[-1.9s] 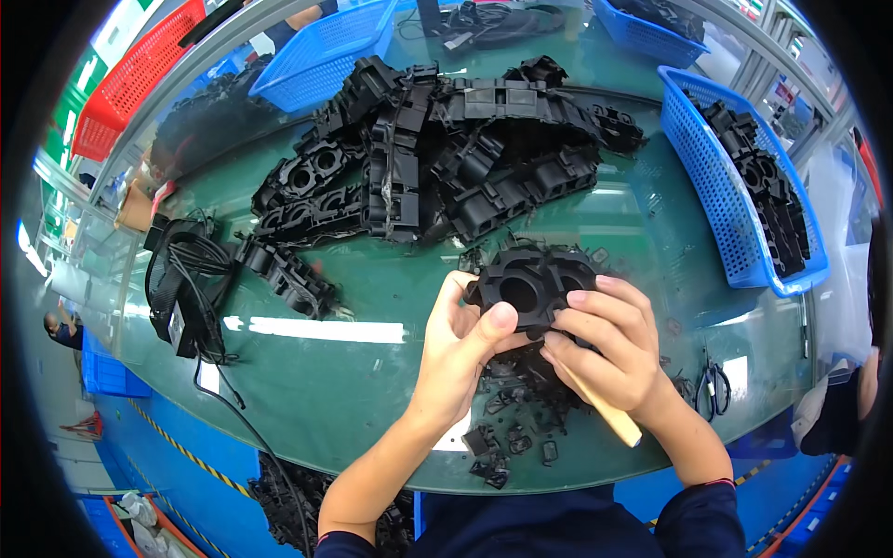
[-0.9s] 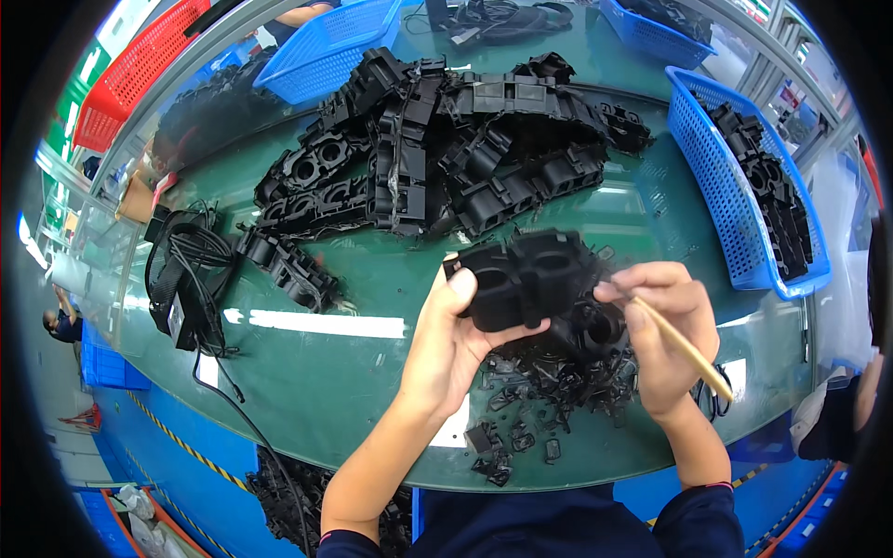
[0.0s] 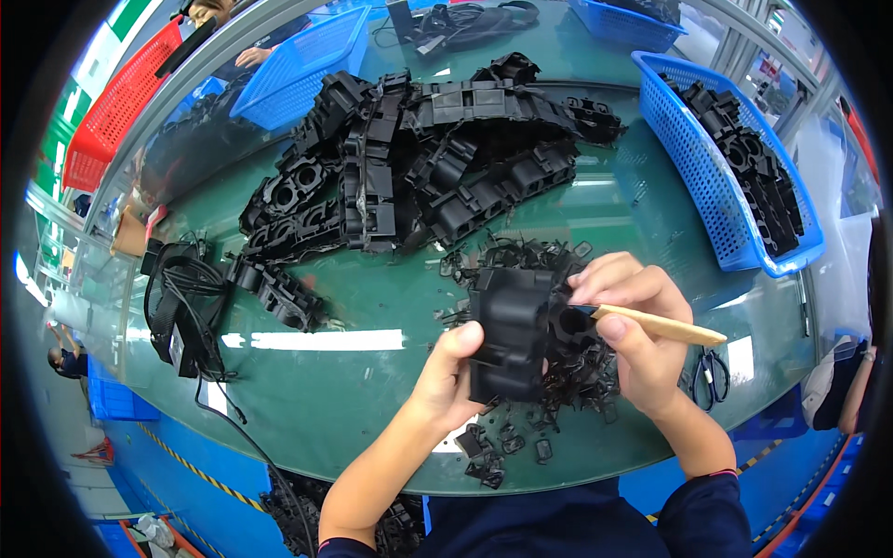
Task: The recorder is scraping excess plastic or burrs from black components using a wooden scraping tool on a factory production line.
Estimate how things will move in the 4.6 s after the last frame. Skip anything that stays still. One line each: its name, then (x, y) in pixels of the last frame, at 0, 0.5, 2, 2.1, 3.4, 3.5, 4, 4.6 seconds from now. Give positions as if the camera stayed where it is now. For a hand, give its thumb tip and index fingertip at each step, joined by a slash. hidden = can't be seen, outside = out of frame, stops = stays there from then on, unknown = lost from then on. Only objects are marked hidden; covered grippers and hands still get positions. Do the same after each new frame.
black plastic housing with two round holes: (508, 335) (518, 344) (477, 319) (478, 318) (491, 318) (463, 320) (477, 330) (693, 177)
wooden-handled scraping tool: (653, 325) (617, 376) (604, 392) (602, 394) (641, 302) (686, 269) (661, 312) (770, 249)
left hand: (466, 321)/(532, 308) (501, 340)/(522, 294) (421, 291)/(488, 263) (420, 291)/(488, 264) (420, 282)/(492, 262) (406, 275)/(482, 255) (421, 285)/(503, 254) (515, 331)/(487, 258)
right hand: (593, 324)/(598, 307) (546, 363)/(559, 352) (536, 391)/(542, 373) (531, 395)/(535, 377) (617, 292)/(620, 296) (663, 258)/(660, 265) (605, 279)/(600, 254) (728, 200)/(731, 172)

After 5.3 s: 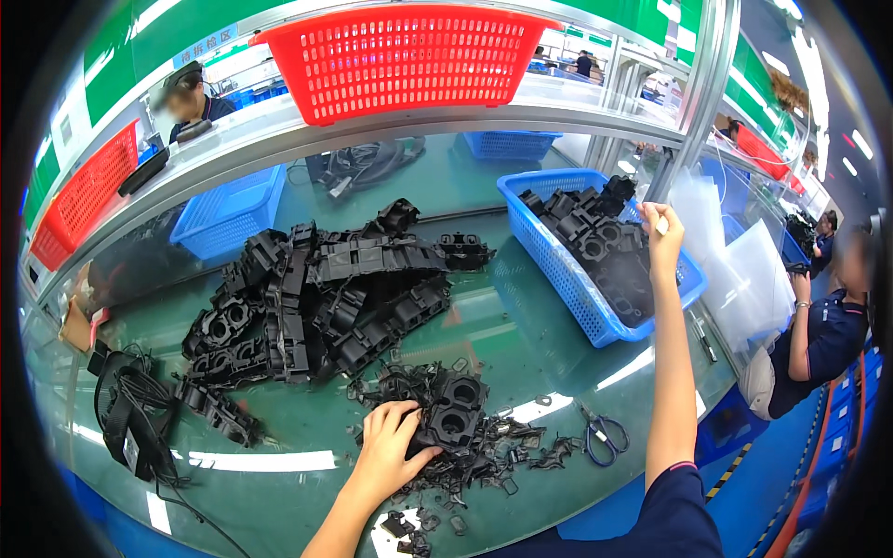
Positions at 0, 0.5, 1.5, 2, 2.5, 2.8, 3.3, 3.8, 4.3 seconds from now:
black plastic housing with two round holes: (444, 412) (411, 425) (438, 456) (401, 424) (415, 439) (415, 447) (408, 449) (411, 450) (360, 425)
wooden-handled scraping tool: (663, 223) (466, 414) (485, 422) (496, 402) (520, 414) (484, 439) (489, 453) (481, 463) (563, 365)
left hand: (435, 454)/(420, 415) (413, 449)/(386, 390) (402, 440)/(435, 408) (411, 469)/(379, 382) (430, 468)/(400, 408) (440, 477)/(409, 414) (440, 476)/(410, 416) (440, 478)/(412, 420) (337, 440)/(352, 387)
right hand: (643, 203)/(640, 205) (440, 431)/(432, 392) (466, 456)/(423, 404) (446, 404)/(441, 376) (514, 401)/(452, 390) (443, 430)/(436, 403) (437, 444)/(437, 431) (439, 429)/(443, 421) (515, 347)/(512, 346)

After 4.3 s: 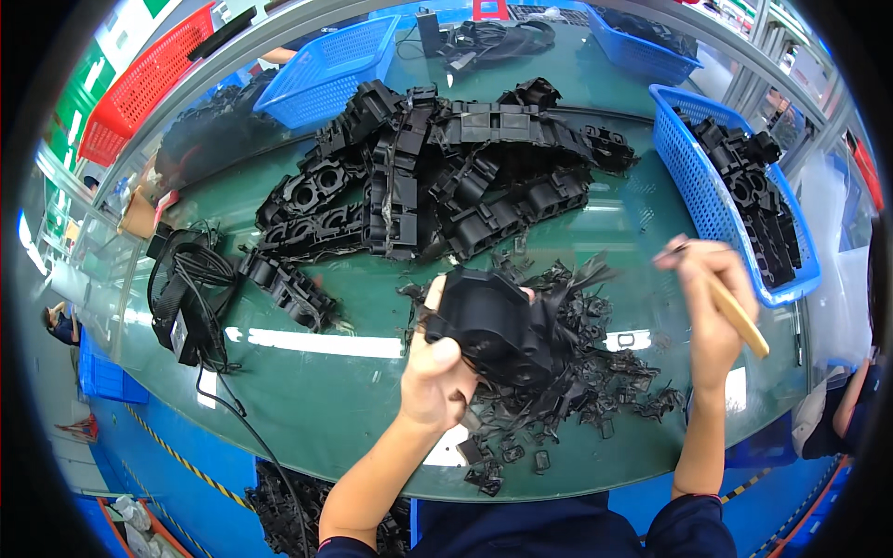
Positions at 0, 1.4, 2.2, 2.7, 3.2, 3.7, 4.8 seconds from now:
black plastic housing with two round holes: (494, 326) (504, 331) (499, 292) (522, 315) (523, 310) (550, 319) (552, 358)
wooden-handled scraping tool: (730, 308) (698, 296) (716, 270) (683, 340) (612, 332) (658, 320) (664, 340)
left hand: (458, 343)/(480, 273) (515, 358)/(489, 294) (461, 300)/(448, 261) (510, 331)/(483, 282) (497, 333)/(467, 276) (533, 364)/(504, 296) (539, 385)/(544, 345)
right hand: (685, 270)/(682, 268) (652, 274)/(651, 277) (705, 249)/(693, 242) (663, 283)/(637, 261) (569, 313)/(564, 288) (609, 296)/(598, 291) (622, 313)/(612, 298)

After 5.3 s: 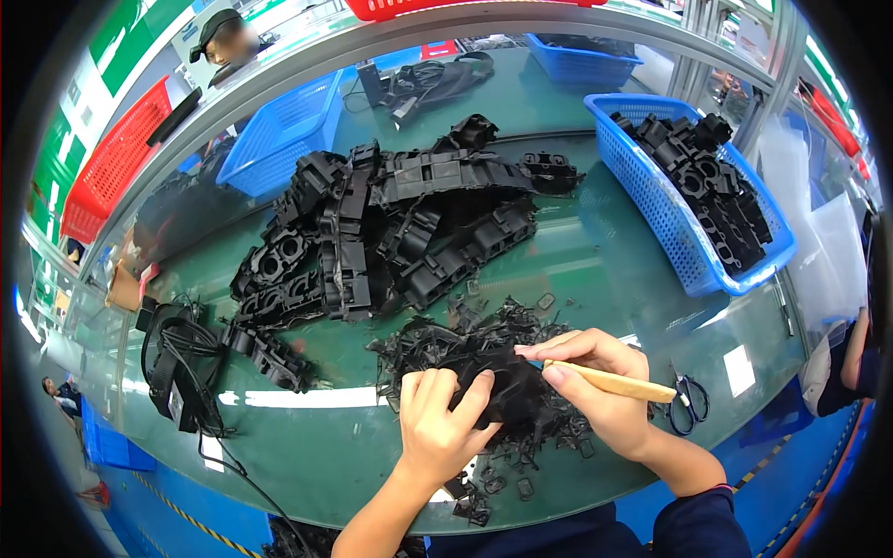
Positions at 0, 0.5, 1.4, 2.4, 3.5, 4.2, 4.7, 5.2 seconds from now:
black plastic housing with two round holes: (511, 391) (502, 391) (495, 384) (505, 381) (508, 375) (493, 387) (482, 390) (488, 386)
wooden-handled scraping tool: (606, 379) (639, 345) (620, 376) (585, 375) (595, 380) (576, 400) (588, 402) (572, 403)
left hand: (495, 411)/(489, 376) (494, 413)/(472, 376) (524, 418)/(491, 368) (515, 407)/(492, 361) (525, 408)/(508, 361) (524, 409)/(495, 364) (515, 419)/(483, 365) (520, 421)/(484, 365)
right hand: (548, 373)/(543, 356) (585, 320)/(588, 313) (567, 367)/(570, 336) (538, 374)/(550, 372) (544, 363)/(549, 367) (526, 376)/(528, 382) (527, 398)/(516, 374) (521, 387)/(523, 389)

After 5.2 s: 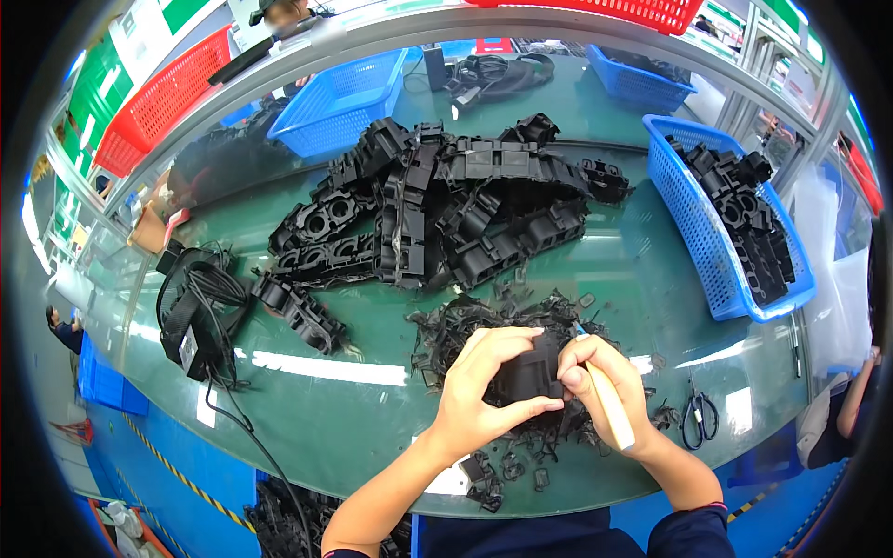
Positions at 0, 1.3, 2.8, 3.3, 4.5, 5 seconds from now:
black plastic housing with two round holes: (530, 368) (506, 336) (527, 376) (524, 372) (540, 373) (526, 363)
wooden-handled scraping tool: (607, 393) (594, 433) (614, 382) (667, 369) (607, 366) (612, 378)
left hand: (554, 407)/(530, 347) (493, 347)/(487, 311) (550, 412)/(532, 340) (511, 394)/(519, 325) (569, 412)/(544, 339) (559, 399)/(527, 322)
right hand: (563, 372)/(563, 375) (545, 439)/(545, 430) (569, 362)/(573, 357) (626, 340)/(627, 321) (576, 343)/(573, 355) (560, 372)/(563, 363)

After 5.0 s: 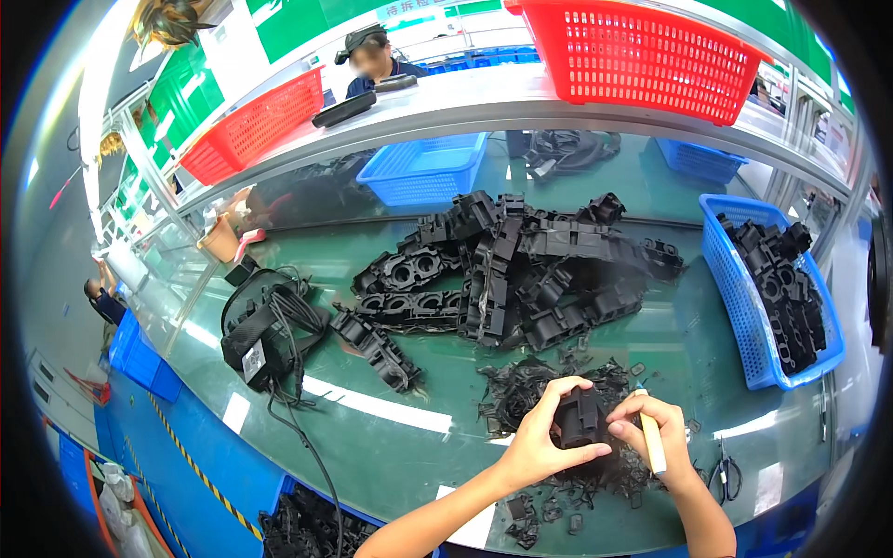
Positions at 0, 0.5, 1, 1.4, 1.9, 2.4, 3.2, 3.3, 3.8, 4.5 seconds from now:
black plastic housing with two round holes: (582, 418) (580, 421) (580, 409) (577, 408) (555, 396) (567, 406) stops
wooden-handled scraping tool: (652, 437) (651, 442) (688, 424) (661, 437) (710, 402) (659, 451) (691, 421) (674, 436) (659, 448) (701, 411)
left hand: (606, 451)/(588, 383) (606, 454)/(584, 382) (584, 437)/(556, 366) (579, 436)/(550, 363) (547, 423)/(520, 350) (553, 429)/(534, 351) (568, 432)/(539, 365) (563, 427)/(536, 362) (555, 415)/(549, 361) (558, 403)/(557, 372)
right hand: (609, 429)/(613, 421) (609, 436)/(612, 433) (657, 401)/(655, 406) (617, 435)/(632, 403) (691, 376)/(679, 373) (609, 443)/(614, 421) (662, 392)/(654, 403) (638, 414)/(640, 416) (614, 442)/(618, 420) (684, 377)/(677, 386)

